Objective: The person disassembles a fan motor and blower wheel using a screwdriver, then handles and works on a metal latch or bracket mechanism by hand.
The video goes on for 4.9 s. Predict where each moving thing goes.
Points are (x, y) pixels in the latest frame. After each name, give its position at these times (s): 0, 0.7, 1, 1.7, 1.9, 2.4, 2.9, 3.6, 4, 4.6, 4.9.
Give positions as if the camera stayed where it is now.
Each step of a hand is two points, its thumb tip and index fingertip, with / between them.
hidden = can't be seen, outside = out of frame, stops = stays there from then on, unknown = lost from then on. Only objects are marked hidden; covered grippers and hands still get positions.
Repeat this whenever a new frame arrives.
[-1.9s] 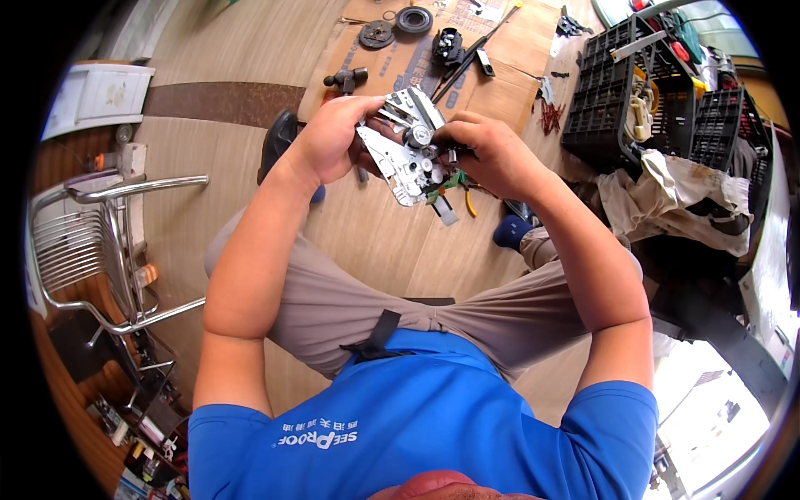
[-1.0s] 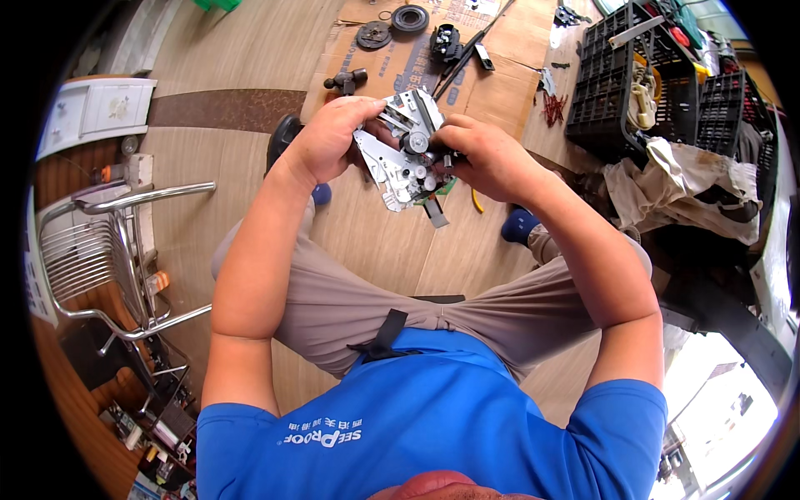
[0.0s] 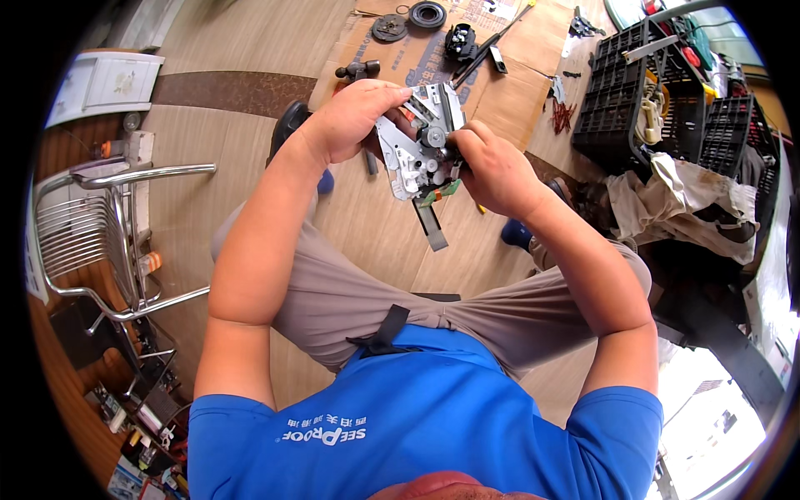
silver metal mechanism with gears and ribbon cable: (421, 144) (425, 138) (429, 130) (429, 126) (427, 120) (433, 113) (430, 101) (436, 102) (436, 97) (441, 97) (437, 103)
silver socket driver tube: hidden hidden hidden hidden hidden (483, 132) (477, 122) (484, 129) (487, 123) (507, 103) (503, 101)
left hand: (408, 89)/(419, 109) (411, 87)/(425, 105) (413, 81)/(426, 100) (411, 77)/(425, 97) (402, 74)/(421, 93) (407, 63)/(427, 82) (393, 64)/(417, 78) (401, 65)/(424, 78) (396, 57)/(426, 66) (403, 56)/(430, 73) (400, 60)/(427, 76)
right hand: (462, 163)/(459, 147) (467, 155)/(463, 145) (471, 152)/(476, 147) (476, 145)/(469, 129) (473, 140)/(472, 129) (489, 125)/(470, 103) (465, 131)/(461, 107) (475, 131)/(477, 115) (475, 125)/(480, 107) (479, 98)/(475, 94) (474, 98)/(469, 96)

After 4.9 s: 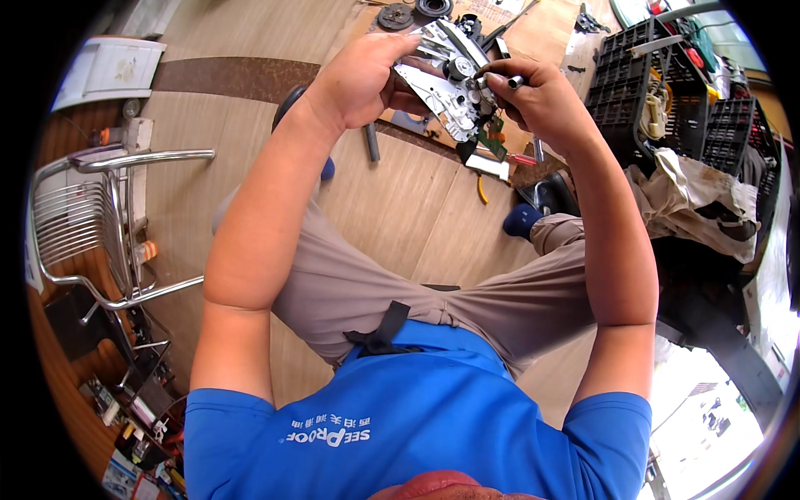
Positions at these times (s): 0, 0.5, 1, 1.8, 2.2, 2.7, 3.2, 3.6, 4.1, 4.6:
silver metal mechanism with gears and ribbon cable: (448, 81) (446, 82) (446, 84) (443, 86) (442, 94) (435, 93) (429, 104) (423, 115) (403, 110) (414, 83)
silver socket driver tube: (514, 82) (508, 83) (500, 76) (497, 88) (494, 103) (483, 110) (483, 106) (476, 114) (452, 131) (466, 121)
left hand: (412, 37)/(438, 55) (418, 42)/(441, 60) (415, 40)/(438, 57) (413, 38)/(434, 55) (415, 57)/(432, 69) (407, 56)/(427, 70) (403, 64)/(417, 82) (402, 73)/(413, 89) (364, 59)/(394, 78) (368, 62)/(422, 38)
right hand: (485, 78)/(479, 77) (479, 78)/(470, 80) (475, 75)/(474, 84) (471, 86)/(464, 74) (479, 107)/(470, 92) (487, 104)/(474, 90) (468, 110)/(458, 97) (453, 125)/(444, 113) (463, 115)/(452, 102) (474, 115)/(466, 99)

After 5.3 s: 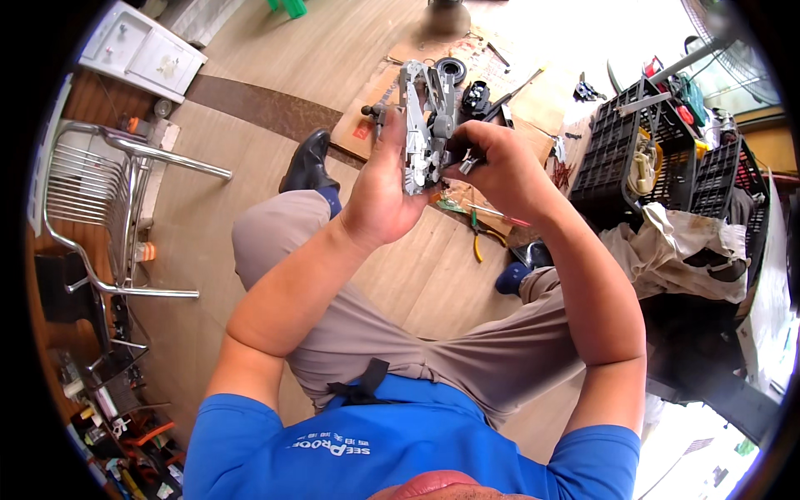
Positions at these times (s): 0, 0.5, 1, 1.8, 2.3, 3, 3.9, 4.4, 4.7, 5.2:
silver metal mechanism with gears and ribbon cable: (425, 125) (432, 132) (417, 135) (410, 145) (405, 143) (404, 147) (406, 140) (366, 109) (344, 118) (331, 126)
silver socket driver tube: (468, 164) (469, 165) (459, 161) (453, 171) (447, 171) (440, 176) (518, 133) (513, 162) (511, 176) (507, 195)
left hand: (384, 107)/(438, 91) (427, 133)/(438, 97) (417, 131)/(429, 107) (391, 126)/(437, 127) (384, 132)/(433, 126) (384, 118)/(434, 140) (364, 114)/(425, 115) (309, 90)/(385, 78) (302, 104)/(366, 83) (288, 105)/(348, 92)
right hand: (450, 171)/(451, 149) (444, 177)/(445, 158) (439, 168)/(430, 148) (443, 173)/(437, 158) (431, 171)/(432, 158) (426, 176)/(427, 159) (501, 137)/(503, 125) (520, 196)/(518, 193) (502, 198)/(499, 197) (477, 212)/(479, 213)

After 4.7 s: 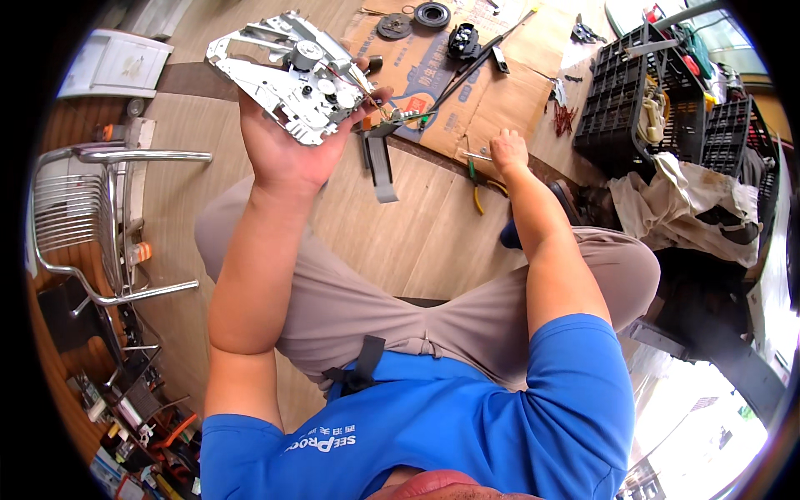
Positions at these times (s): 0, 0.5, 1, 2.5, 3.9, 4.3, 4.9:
silver metal mechanism with gears and ribbon cable: (295, 77) (284, 89) (285, 98) (359, 84) stops
silver socket driver tube: (507, 123) (504, 144) stops
left hand: (245, 73)/(315, 33) (231, 78)/(299, 48) (241, 84)/(285, 59) (342, 63)/(359, 46) (332, 52)/(358, 62) (340, 58)/(358, 60) (339, 63)/(360, 61)
right hand: (500, 147)/(496, 146) (474, 163)/(475, 163) (467, 166)/(469, 169) (438, 161)/(431, 108) (456, 158)/(442, 116) stops

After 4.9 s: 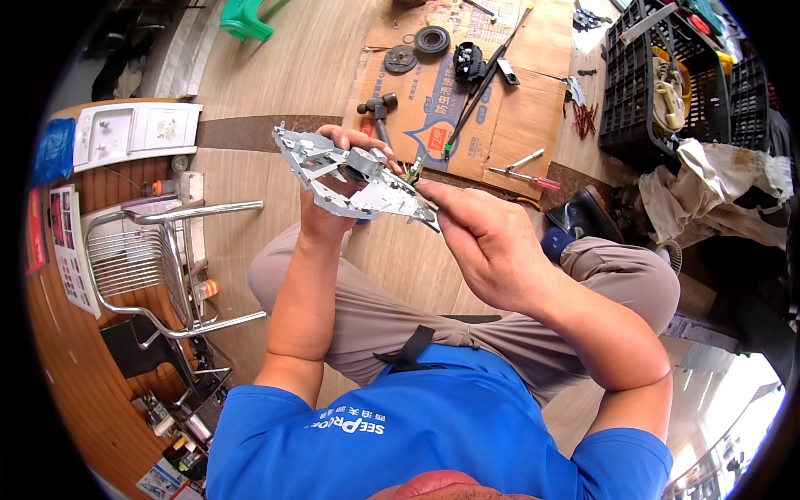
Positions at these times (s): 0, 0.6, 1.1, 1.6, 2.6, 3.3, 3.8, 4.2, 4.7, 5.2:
left hand: (331, 164)/(351, 149) (353, 174)/(346, 147) (351, 164)/(340, 145) (326, 153)/(343, 146) unknown
right hand: (447, 222)/(428, 189) (448, 221)/(428, 187) (446, 217)/(423, 183) (463, 215)/(427, 180) (446, 215)/(425, 185) (448, 217)/(427, 186) (456, 210)/(436, 181) (450, 213)/(432, 188) (452, 216)/(431, 187) (455, 208)/(432, 182)

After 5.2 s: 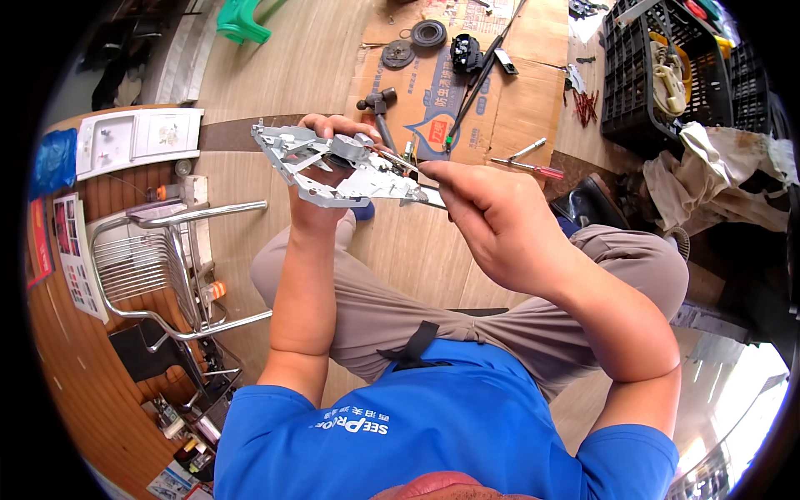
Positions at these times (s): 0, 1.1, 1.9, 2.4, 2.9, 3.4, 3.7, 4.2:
small thin metal wrench: (431, 204) (429, 202) (430, 210) (430, 205) (433, 189) (430, 189) (428, 202) (426, 184)
left hand: (308, 152)/(330, 138) (312, 154)/(336, 139) (354, 161)/(339, 137) (317, 146)/(338, 137) (321, 149)/(342, 138) (323, 149)/(343, 140) (361, 162)/(339, 136) (326, 149)/(338, 138)

